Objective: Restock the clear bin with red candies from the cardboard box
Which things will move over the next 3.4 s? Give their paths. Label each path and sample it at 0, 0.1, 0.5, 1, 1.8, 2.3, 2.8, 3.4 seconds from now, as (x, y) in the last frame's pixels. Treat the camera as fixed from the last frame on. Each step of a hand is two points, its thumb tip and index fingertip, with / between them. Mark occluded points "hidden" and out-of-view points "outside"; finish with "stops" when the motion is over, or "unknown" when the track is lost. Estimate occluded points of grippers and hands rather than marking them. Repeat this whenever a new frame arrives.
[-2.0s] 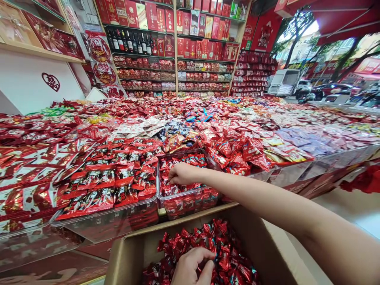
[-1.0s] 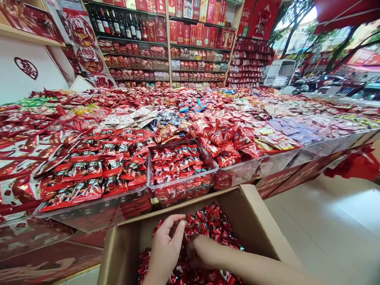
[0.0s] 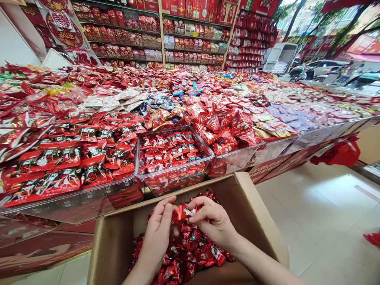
red wrapped candy: (183, 212) (183, 217) (189, 216) (156, 144) (146, 160) hidden hidden hidden
left hand: (173, 205)/(178, 198) (178, 207)/(182, 201) (189, 221)/(188, 217) (181, 213)/(181, 209) (184, 217)/(185, 214) unknown
right hand: (193, 221)/(189, 226) (193, 222)/(190, 231) (195, 212)/(197, 215) (155, 145)/(155, 147) (149, 163)/(147, 162) unknown

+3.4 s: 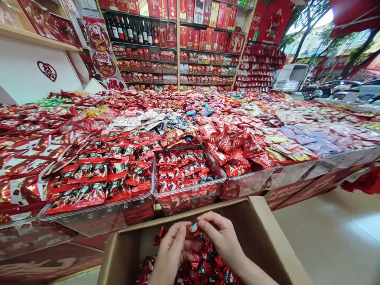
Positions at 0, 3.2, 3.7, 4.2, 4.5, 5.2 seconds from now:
right hand: (200, 223)/(198, 224) (195, 174)/(195, 175) (188, 266)/(184, 266) unknown

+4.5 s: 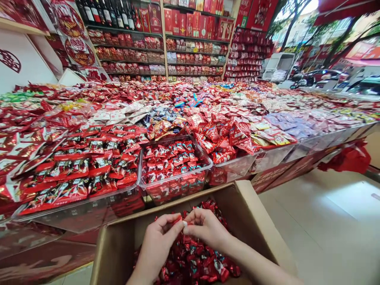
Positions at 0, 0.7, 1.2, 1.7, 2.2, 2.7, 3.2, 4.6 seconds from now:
red wrapped candy: (183, 224) (183, 225) (181, 222) (181, 221) (184, 224) (171, 158) (167, 165) hidden
left hand: (184, 224)/(184, 218) (182, 221)/(183, 220) (185, 223)/(182, 218) (184, 223)/(178, 220) (189, 229)/(183, 214) (185, 229)/(184, 217) (188, 233)/(187, 223) (167, 237)/(171, 228)
right hand: (184, 232)/(187, 228) (187, 227)/(188, 230) (186, 229)/(189, 232) (185, 229)/(188, 228) (188, 221)/(187, 217) (174, 157)/(170, 158) (170, 168)/(167, 168) (194, 221)/(192, 215)

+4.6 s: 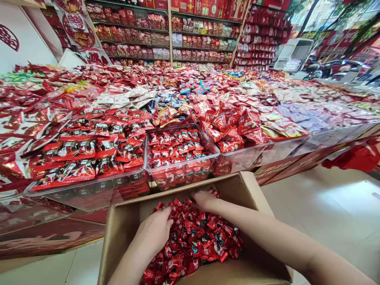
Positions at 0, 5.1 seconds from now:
right hand: (194, 206)/(192, 201) (186, 220)/(184, 220)

